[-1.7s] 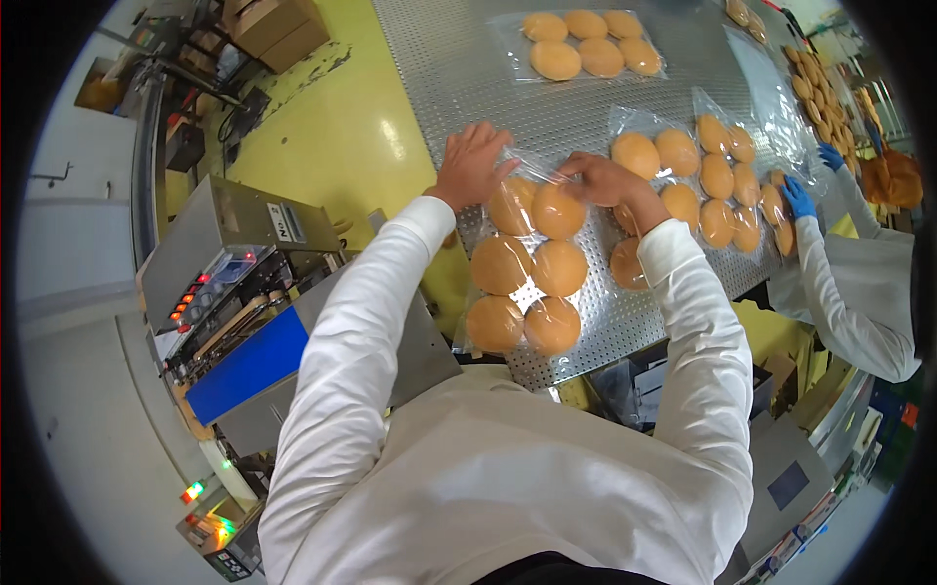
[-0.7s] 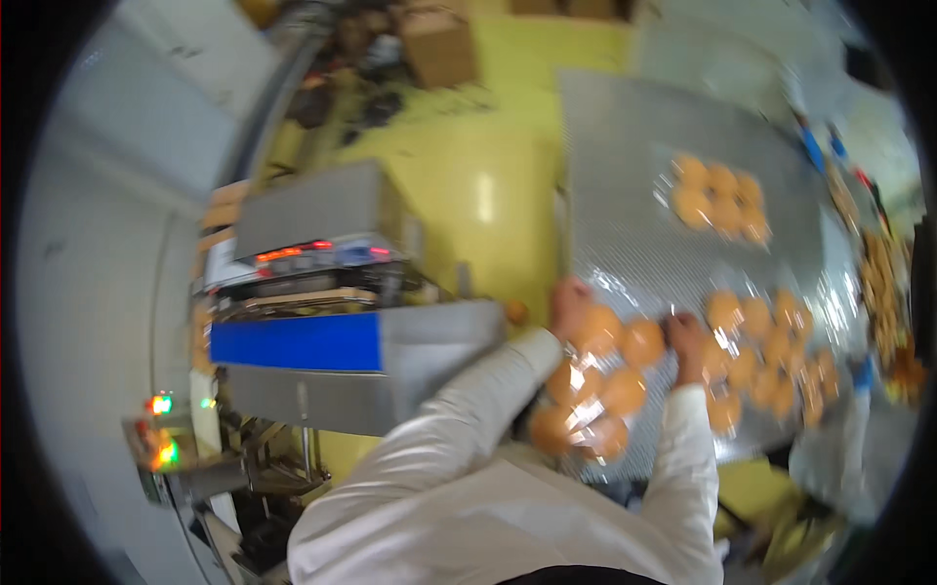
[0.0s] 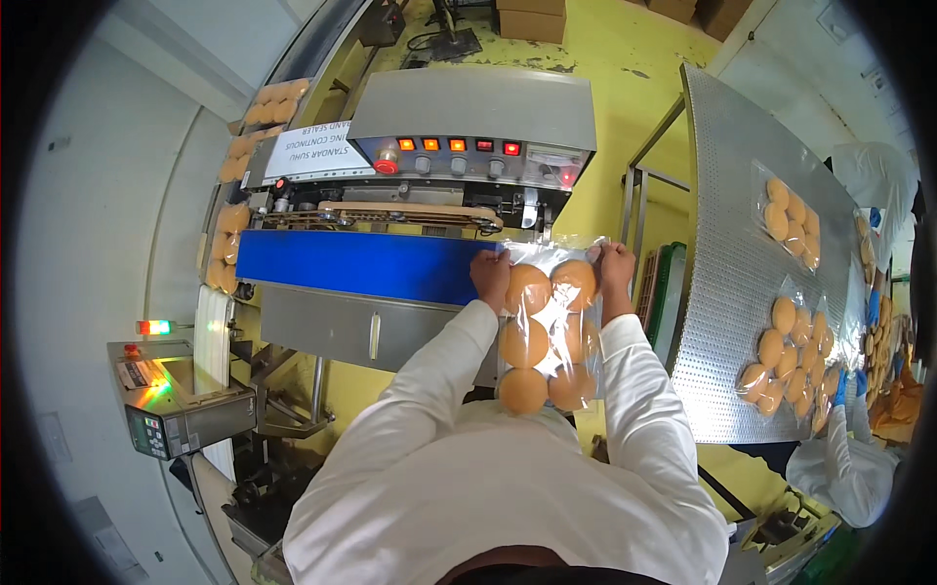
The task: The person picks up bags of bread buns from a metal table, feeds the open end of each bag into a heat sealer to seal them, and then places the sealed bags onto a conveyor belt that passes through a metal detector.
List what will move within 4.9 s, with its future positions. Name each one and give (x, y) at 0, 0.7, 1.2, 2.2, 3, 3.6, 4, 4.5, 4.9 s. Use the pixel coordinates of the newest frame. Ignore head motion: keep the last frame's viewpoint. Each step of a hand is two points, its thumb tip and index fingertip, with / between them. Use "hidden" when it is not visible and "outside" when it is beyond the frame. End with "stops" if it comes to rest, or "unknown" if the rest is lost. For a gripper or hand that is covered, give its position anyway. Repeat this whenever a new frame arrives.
clear bag of six buns: (549, 329) (559, 322) (556, 320) (459, 304) (396, 289) (355, 282) (344, 283) (290, 365) (244, 468)
left hand: (508, 253)/(506, 259) (520, 242)/(517, 252) (505, 251)/(509, 260) (426, 294)/(401, 291) (353, 287)/(350, 288) (305, 280)/(307, 280) (294, 288)/(296, 288) (262, 382)/(262, 377) (258, 473)/(260, 477)
right hand: (606, 243)/(602, 249) (626, 240)/(622, 245) (618, 235)/(615, 239) (506, 282)/(512, 271) (511, 300)/(506, 307) (509, 299)/(509, 305) (432, 295)/(434, 294) (285, 313)/(284, 304) (241, 292)/(234, 268)

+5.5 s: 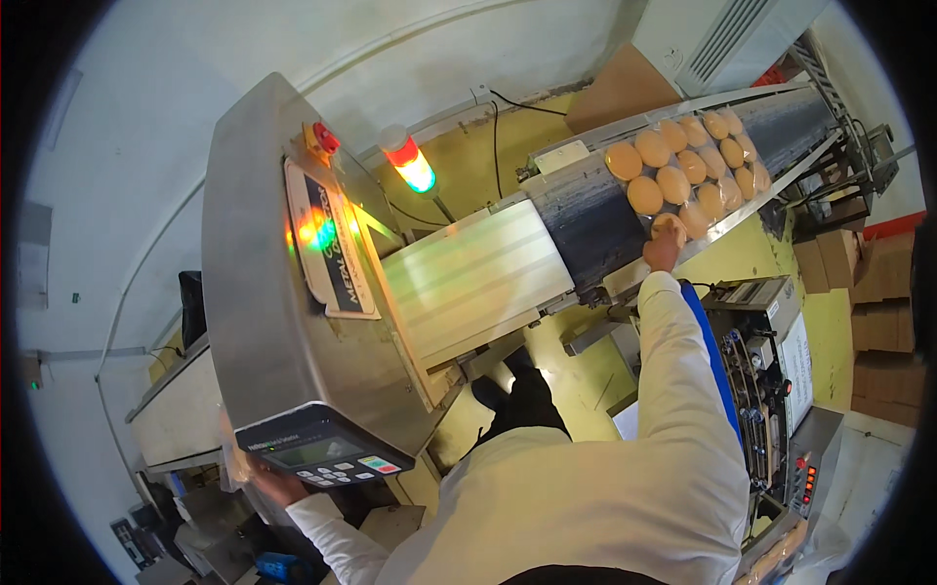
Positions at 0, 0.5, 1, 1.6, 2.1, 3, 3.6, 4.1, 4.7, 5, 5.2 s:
clear bag of six buns: (234, 456) (401, 298) (474, 259) (682, 161) (694, 166) stops
clear bag of six buns: hidden hidden hidden hidden hidden outside outside (708, 564) (706, 542) stops
left hand: (249, 453)/(258, 442) (394, 454)/(402, 458) (400, 438)/(415, 445) (420, 415)/(428, 430) (495, 430)/(489, 430) (693, 554)/(693, 550) (715, 559)/(709, 555) (714, 537)/(713, 537) (723, 498)/(719, 498) stops
right hand: (645, 235)/(657, 219) (503, 272)/(503, 266) (527, 214)/(533, 216) (725, 195)/(724, 195) (647, 406)/(644, 405) (727, 584)/(733, 584) (723, 570)/(727, 568) (735, 534)/(734, 534) (744, 507)/(743, 507) stops

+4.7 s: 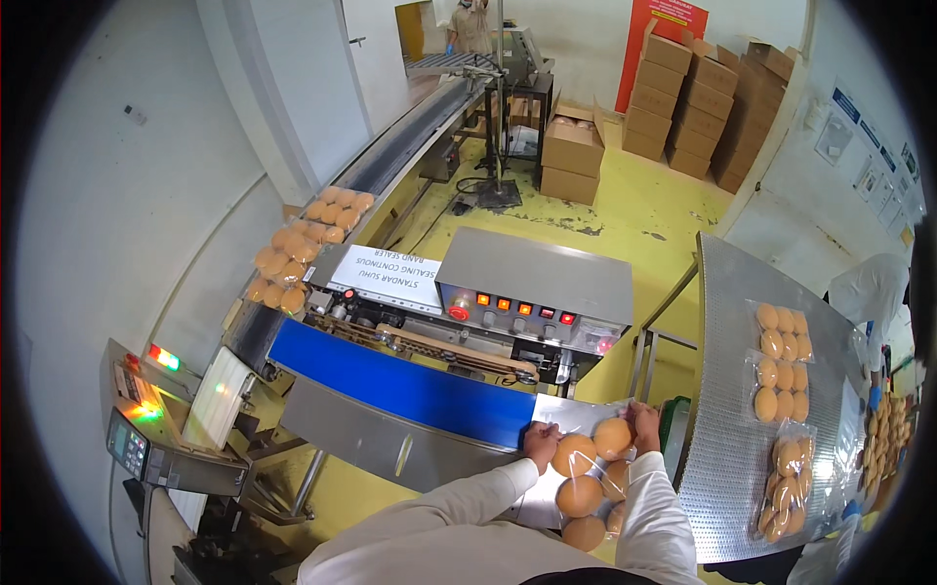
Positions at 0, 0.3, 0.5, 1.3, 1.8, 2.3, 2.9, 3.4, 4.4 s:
clear bag of six buns: (591, 480) (592, 479) (590, 478) (561, 466) (578, 468) (550, 463) (506, 446) (476, 435) (402, 404)
left hand: (556, 425)/(554, 430) (548, 422)/(551, 428) (550, 421)/(550, 425) (543, 388)/(541, 389) (552, 400)/(550, 409) (522, 390)/(522, 396) (476, 388)/(467, 387) (442, 427)/(435, 426) (354, 387)/(354, 389)
right hand: (631, 402)/(629, 405) (629, 398)/(627, 402) (628, 397)/(626, 399) (628, 392)/(622, 395) (645, 394)/(642, 397) (620, 390)/(617, 392) (576, 377)/(571, 380) (516, 446)/(519, 445) (441, 477)/(440, 480)

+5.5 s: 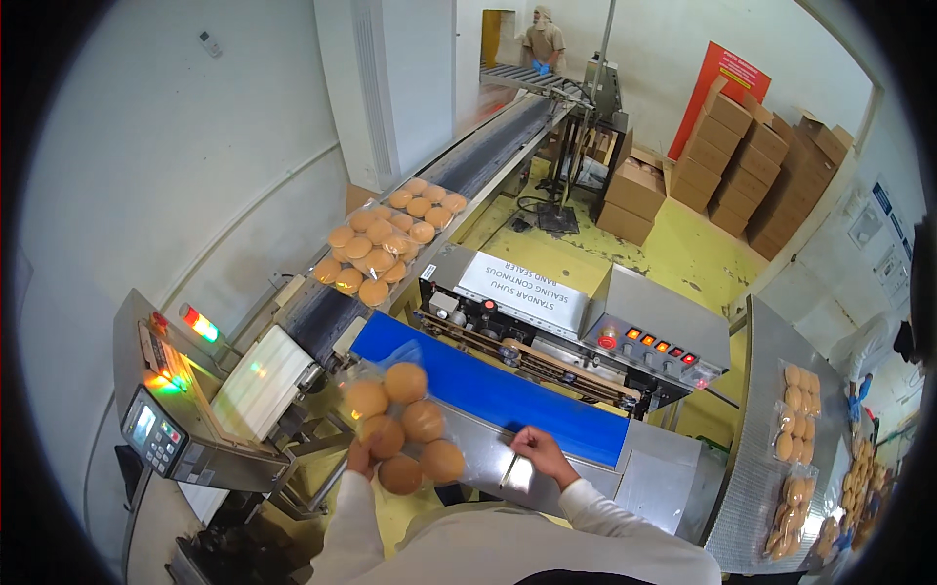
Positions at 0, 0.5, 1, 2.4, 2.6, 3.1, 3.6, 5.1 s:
clear bag of six buns: (401, 424) (250, 553) (189, 500) (325, 309) (325, 309) (329, 303) (351, 259) hidden
left hand: (376, 436)/(373, 427) (244, 555)/(236, 559) (229, 525)/(230, 527) (305, 503)/(308, 509) (301, 497)/(304, 503) (296, 481)/(297, 486) (304, 504)/(304, 509) (724, 518)/(721, 519)
right hand: (514, 447)/(516, 446) (438, 451)/(436, 452) (329, 440)/(328, 442) (376, 271)/(391, 262) (398, 265)/(404, 260) (315, 341)/(321, 309) (330, 291)/(339, 260) (801, 490)/(806, 486)

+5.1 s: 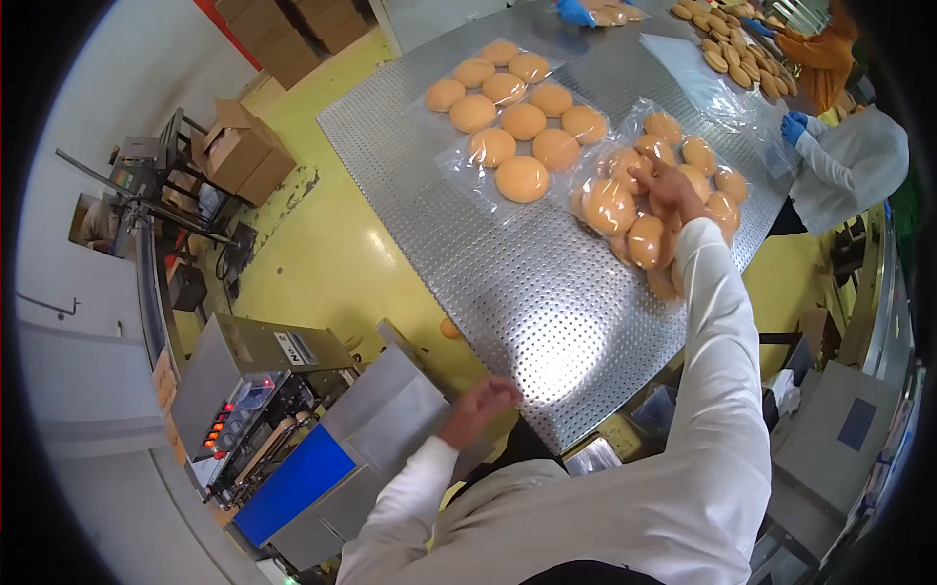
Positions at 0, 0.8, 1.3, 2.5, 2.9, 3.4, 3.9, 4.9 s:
clear bag of six buns: (630, 216) (554, 358) (387, 464) (394, 435) (397, 432) (368, 456) (345, 479) (315, 505)
left hand: (507, 400)/(513, 394) (477, 363)/(485, 361) (334, 414)/(340, 417) (333, 399)/(342, 403) (337, 413)/(347, 415) (312, 435)/(323, 440) (319, 469)/(313, 475) (302, 508)/(309, 508)
right hand: (634, 173)/(640, 153) (492, 281)/(508, 285) (361, 364)/(373, 358) (396, 324)/(397, 330) (394, 320)/(394, 325) (361, 354)/(364, 357) (343, 410)/(345, 395) (373, 461)/(378, 463)

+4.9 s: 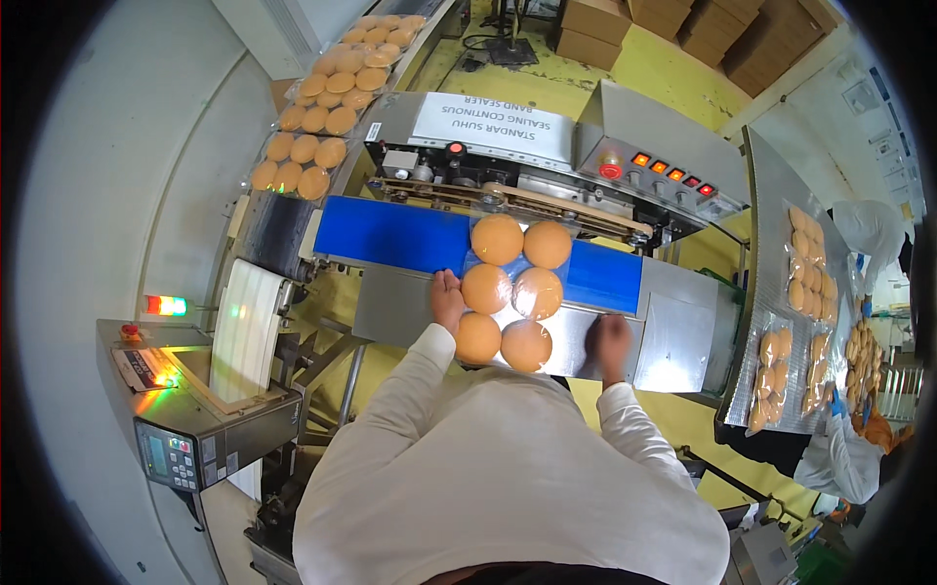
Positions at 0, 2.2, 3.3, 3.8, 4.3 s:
clear bag of six buns: (512, 290) (250, 464) (273, 192) (298, 164) (298, 164)
left hand: (451, 272)/(456, 280) (268, 465)/(268, 469) (353, 443)/(359, 446) (365, 442)/(367, 447) (485, 420)/(481, 410)
right hand: (608, 316)/(605, 321) (319, 369)/(317, 364) (269, 157)/(274, 159) (345, 215)/(345, 214) (683, 338)/(683, 336)

